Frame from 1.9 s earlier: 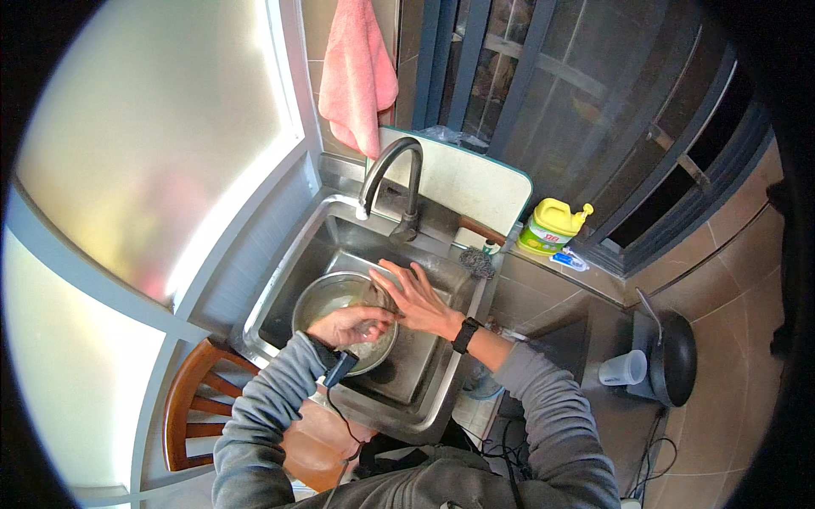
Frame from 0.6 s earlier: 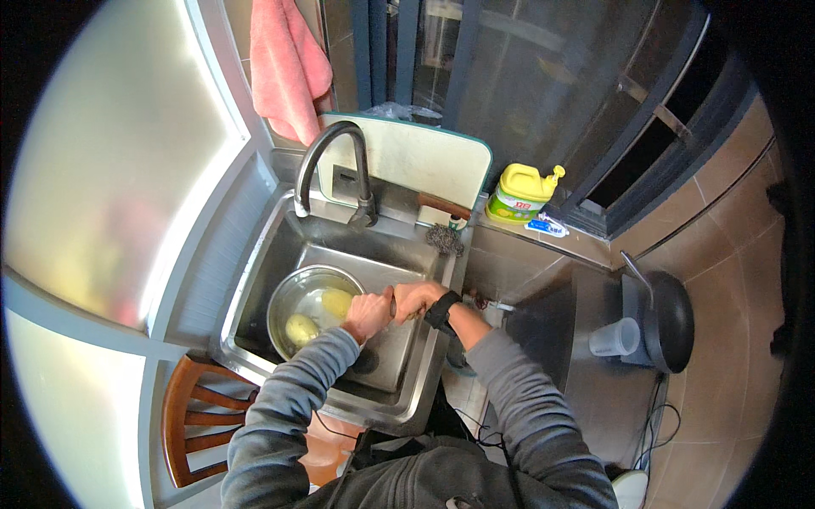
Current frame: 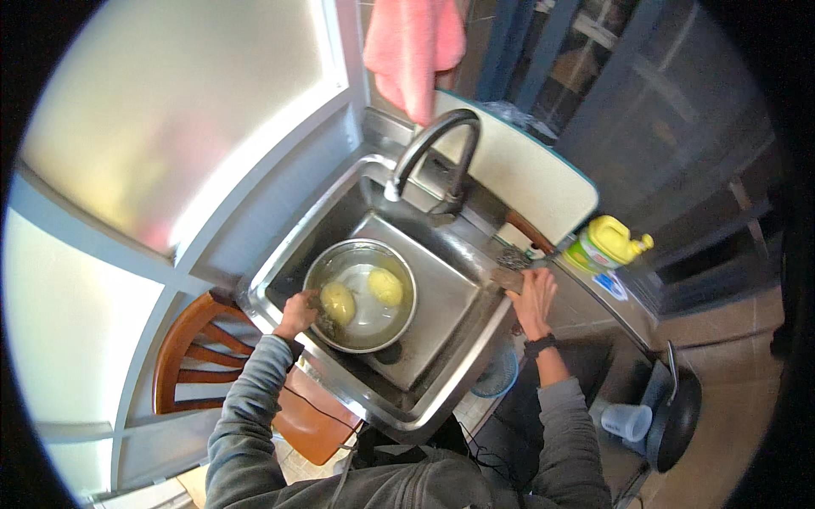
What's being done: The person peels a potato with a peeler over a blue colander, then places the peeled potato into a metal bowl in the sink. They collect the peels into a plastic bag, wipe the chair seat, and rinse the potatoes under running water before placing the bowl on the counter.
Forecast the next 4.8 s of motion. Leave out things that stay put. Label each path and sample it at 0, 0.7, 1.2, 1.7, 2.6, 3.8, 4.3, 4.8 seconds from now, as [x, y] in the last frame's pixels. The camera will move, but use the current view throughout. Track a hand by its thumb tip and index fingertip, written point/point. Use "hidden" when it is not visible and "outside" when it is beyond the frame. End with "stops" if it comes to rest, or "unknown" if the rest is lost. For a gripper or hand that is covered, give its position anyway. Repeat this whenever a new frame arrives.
metal bowl with peeled potatoes: [360, 295] [360, 297] [360, 305] [367, 292] [532, 438] [591, 468] [604, 469] [604, 465]
left hand: [314, 312]/[314, 293] [321, 303]/[317, 298] [311, 306]/[310, 300] [294, 287]/[306, 268] [519, 383]/[527, 383] [623, 451]/[621, 449] [623, 455]/[637, 449] [636, 440]/[632, 440]
right hand: [513, 294]/[526, 272] [404, 299]/[418, 283] [412, 278]/[411, 284] [430, 269]/[424, 277] [577, 473]/[571, 473] outside outside outside

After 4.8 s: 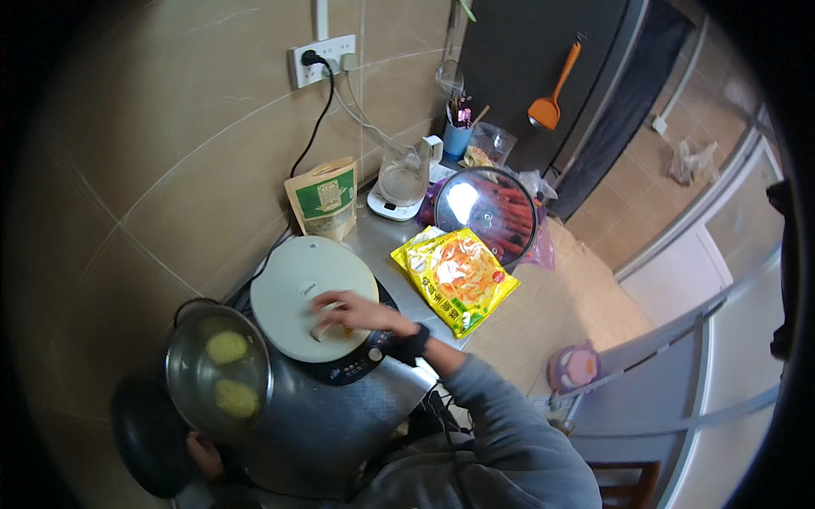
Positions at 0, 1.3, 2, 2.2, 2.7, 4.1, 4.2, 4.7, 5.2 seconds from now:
metal bowl with peeled potatoes: [219, 372] [166, 295] stops
yellow pancake packets: [457, 279] [470, 274] [493, 263] [494, 263] [480, 266] [578, 178] [561, 147] [524, 103] [561, 134]
upper refrigerator door: hidden [606, 83] [606, 83] [606, 83] [612, 80] [710, 255] [712, 252] [714, 253] [707, 246]
left hand: [193, 433]/[196, 432] [430, 334]/[415, 320] [464, 274]/[470, 270] [463, 269]/[469, 266] [439, 271]/[443, 267] [514, 159]/[512, 152] [500, 139]/[498, 136] [533, 97]/[530, 106] [547, 147]/[543, 144]
right hand: [325, 318]/[315, 309] [498, 277]/[496, 273] [564, 222]/[574, 215] [556, 184]/[558, 169] [522, 176]/[522, 166] [652, 405]/[682, 402] [658, 402]/[686, 396] [665, 402]/[688, 398] [669, 403]/[691, 396]

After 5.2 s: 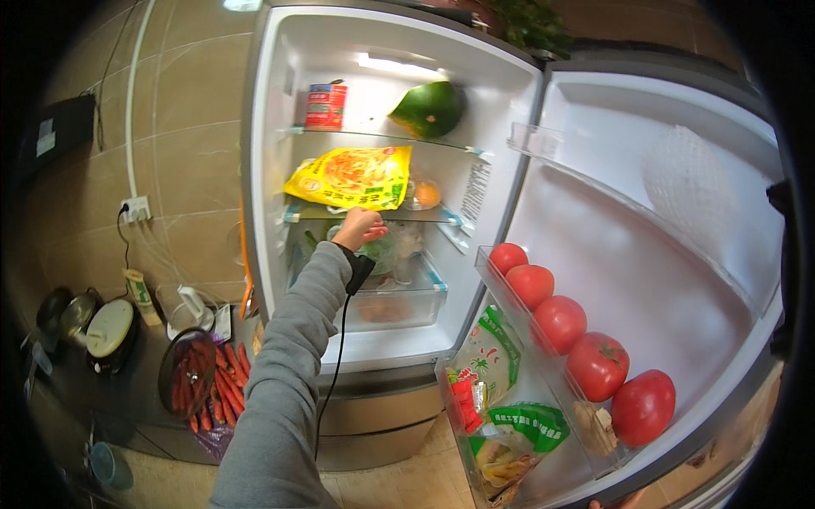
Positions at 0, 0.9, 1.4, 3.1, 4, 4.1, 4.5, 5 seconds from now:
upper refrigerator door: [618, 286] [464, 348] hidden hidden hidden hidden hidden hidden
white electric griddle: [112, 332] [112, 332] [112, 332] [107, 321] [133, 318] [136, 309] stops
kitchen knife: hidden hidden hidden [224, 321] [224, 321] [234, 325] [270, 338] [246, 266]
left hand: [379, 219]/[380, 219] [159, 410]/[165, 397] [116, 490]/[112, 481] [90, 328]/[98, 332] [117, 336]/[124, 339] [114, 334]/[122, 336] [96, 352]/[100, 357] [100, 362]/[103, 359]
right hand: [599, 500]/[646, 476] [279, 478]/[348, 488] [124, 412]/[120, 404] [117, 322]/[131, 344] [170, 323]/[182, 326] [211, 323]/[225, 328] [262, 344]/[280, 340] [260, 274]/[264, 267]

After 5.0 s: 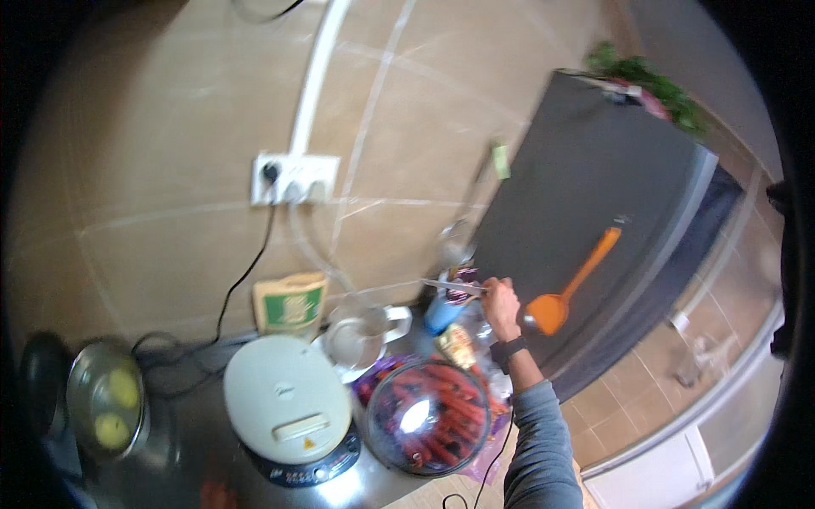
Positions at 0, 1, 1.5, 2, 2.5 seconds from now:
kitchen knife: [456, 286] [687, 110] hidden hidden hidden
right hand: [485, 296]/[488, 287] [690, 115]/[694, 110] unknown

